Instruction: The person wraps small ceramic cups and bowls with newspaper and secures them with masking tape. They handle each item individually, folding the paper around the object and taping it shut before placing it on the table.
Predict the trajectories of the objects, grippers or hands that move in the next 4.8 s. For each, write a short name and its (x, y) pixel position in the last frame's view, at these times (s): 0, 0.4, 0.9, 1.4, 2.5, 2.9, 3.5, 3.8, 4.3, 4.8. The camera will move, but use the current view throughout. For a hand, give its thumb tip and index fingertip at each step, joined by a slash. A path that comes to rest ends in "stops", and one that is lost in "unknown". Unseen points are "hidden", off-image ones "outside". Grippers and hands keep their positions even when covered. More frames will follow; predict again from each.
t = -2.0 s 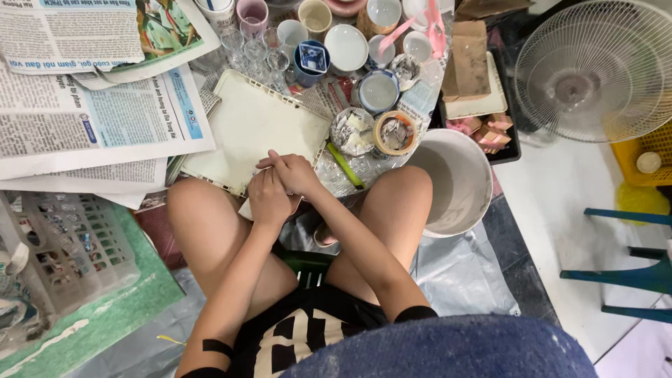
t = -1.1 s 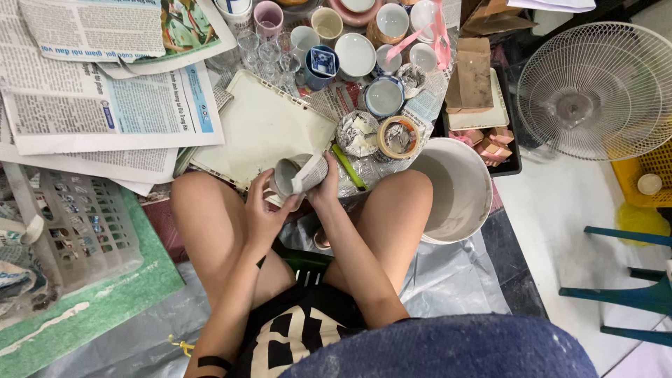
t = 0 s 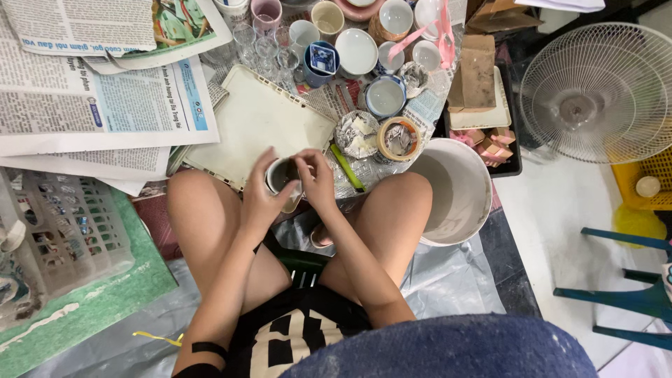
paper-covered grey ceramic cup: (284, 176) (294, 192) (271, 158) (307, 174) (285, 159) hidden hidden hidden hidden hidden
newspaper sheet with blue text panel: (84, 25) (84, 25) (84, 25) (119, 27) (199, 141) (257, 156) (278, 176) (274, 160) (263, 154) (273, 146)
left hand: (296, 185)/(269, 154) (305, 199)/(289, 170) (290, 171)/(263, 147) (188, 93)/(170, 63) (284, 196)/(279, 182) (274, 182)/(280, 178) (302, 196)/(263, 150) (300, 187)/(278, 155) (296, 191)/(280, 168) (290, 187)/(283, 169)
right hand: (297, 163)/(298, 157) (298, 176)/(290, 167) (276, 163)/(284, 138) (304, 190)/(314, 171) (278, 197)/(269, 179) (271, 187)/(287, 157) (331, 158)/(307, 143) (299, 175)/(302, 157) (305, 159)/(308, 154) (301, 165)/(305, 144)

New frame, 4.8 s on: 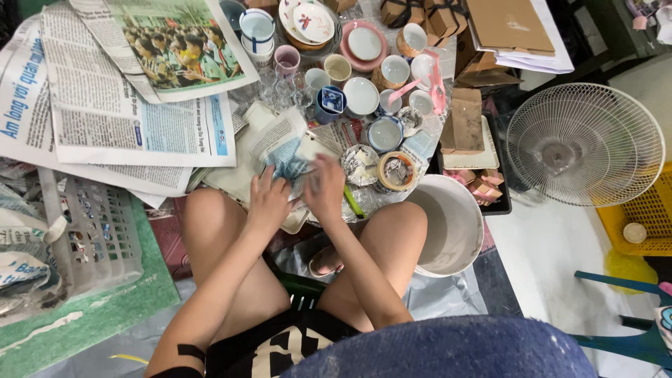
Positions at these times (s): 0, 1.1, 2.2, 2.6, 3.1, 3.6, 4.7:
newspaper sheet with blue text panel: (284, 158) (285, 190) (278, 187) (279, 182) (283, 181) (290, 190) (268, 194)
left hand: (293, 203)/(288, 185) (293, 213)/(284, 171) (279, 213)/(271, 196) (271, 195)/(269, 190) (273, 184)/(276, 164) (310, 213)/(276, 176) (269, 193)/(263, 183)
right hand: (305, 181)/(310, 163) (294, 210)/(291, 192) (278, 166)/(281, 171) (281, 165)/(284, 171) (294, 168)/(285, 169) (301, 165)/(289, 170) (283, 217)/(292, 197)

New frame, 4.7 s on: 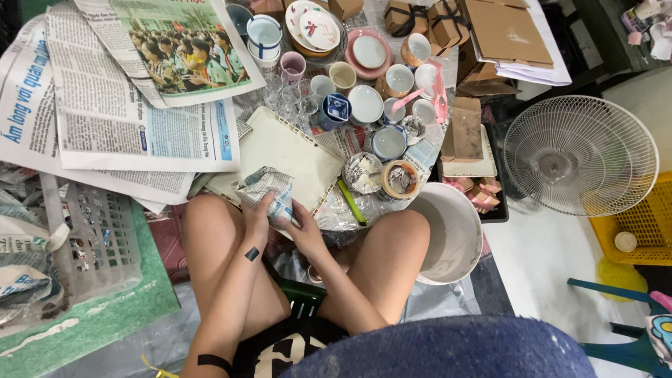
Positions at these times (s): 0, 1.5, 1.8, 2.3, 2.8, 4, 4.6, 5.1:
newspaper sheet with blue text panel: (269, 196) (276, 208) (281, 209) (290, 184) (296, 188) (303, 186) stops
masking tape roll: (399, 178) (399, 178) (399, 178) (399, 178) (397, 177) (340, 246) (323, 224) (347, 263)
left hand: (270, 196)/(264, 186) (276, 206)/(276, 192) (270, 206)/(282, 195) (300, 195)/(274, 163) (307, 206)/(292, 169) (339, 276)/(338, 209) (329, 241)/(321, 199) (342, 267)/(348, 250)
right hand: (284, 219)/(292, 199) (293, 205)/(297, 201) (292, 208)/(287, 192) (295, 196)/(303, 183) (389, 200)/(400, 188) (356, 231)/(350, 224) (351, 243)/(353, 243) (370, 253)/(380, 247)

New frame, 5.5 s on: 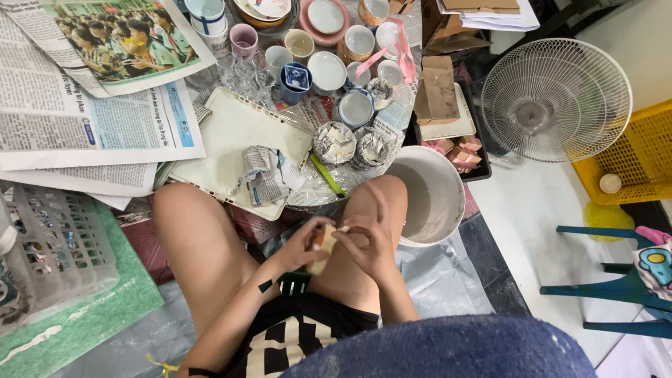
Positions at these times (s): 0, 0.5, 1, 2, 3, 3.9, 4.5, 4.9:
newspaper sheet with blue text panel: (268, 175) (268, 175) (268, 175) (268, 175) (264, 158) (277, 170) (282, 163) (233, 161)
masking tape roll: (320, 247) (318, 265) (253, 192) (230, 182) (242, 196) (248, 194) (264, 196) (253, 211)
left hand: (330, 256)/(333, 223) (331, 273)/(326, 240) (262, 205)/(263, 172) (240, 168)/(250, 166) (248, 192)/(246, 165) (256, 208)/(254, 173) (261, 175)/(258, 164) (256, 191)/(223, 148)
right hand: (338, 233)/(349, 221) (346, 234)/(355, 233) (320, 173)/(328, 175) (289, 173)/(294, 179) (288, 165)/(288, 154) (281, 189)/(295, 170) (282, 184)/(305, 162) (244, 217)/(256, 180)

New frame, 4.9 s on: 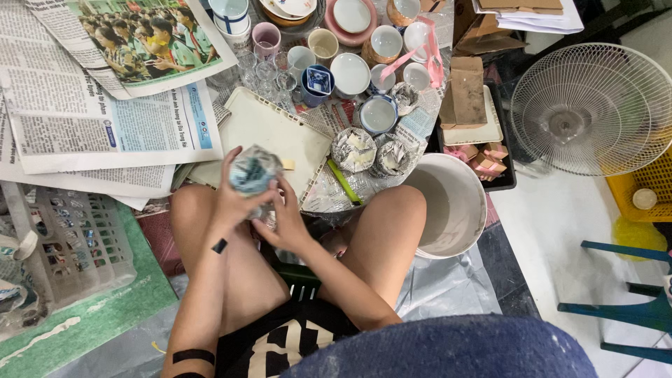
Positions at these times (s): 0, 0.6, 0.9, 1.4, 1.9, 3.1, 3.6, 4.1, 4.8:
newspaper sheet with blue text panel: (253, 175) (247, 182) (251, 164) (251, 157) (252, 159) (244, 165) (262, 177) (287, 176) (356, 118)
masking tape roll: (268, 215) (301, 179) (275, 203) (289, 188) (279, 190) hidden (319, 188) stops
left hand: (272, 196)/(240, 151) (250, 173)/(240, 158) (267, 169)/(237, 151) (271, 170)/(228, 145) (267, 177)/(235, 152) (221, 154)/(250, 149) (259, 177)/(269, 171) (308, 194)/(270, 169) (347, 140)/(320, 101)
right hand: (259, 221)/(272, 184) (310, 190)/(310, 178) (289, 221)/(280, 216) (289, 206)/(304, 193) (269, 184)/(277, 163) (293, 167)/(289, 162) (289, 170)/(279, 176) (309, 178)/(288, 177) (360, 194)/(350, 185)

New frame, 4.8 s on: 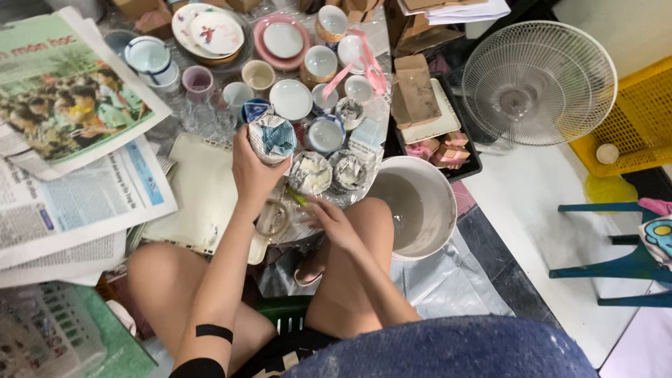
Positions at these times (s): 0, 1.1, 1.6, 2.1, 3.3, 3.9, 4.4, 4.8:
blue and white checkered cup: (326, 134) (337, 124) (392, 127) (362, 116) (365, 136) (357, 134) (343, 127) (222, 181)
newspaper sheet with green crowd photo: (65, 105) (65, 105) (65, 105) (23, 90) (111, 247) (156, 208) (198, 190) (217, 197)
left hand: (289, 155)/(251, 122) (298, 207)/(282, 181) (189, 196)/(166, 184) (92, 137)/(33, 141) (95, 283)/(97, 250) (98, 205)/(117, 194) (143, 216)/(122, 204) (205, 231)/(201, 216)
right hand: (317, 205)/(306, 197) (350, 129)/(356, 110) (399, 134)/(408, 125) (363, 128)/(364, 129) (357, 136)/(352, 128) (354, 132)/(345, 127) (345, 138)/(347, 129) (239, 174)/(236, 159)

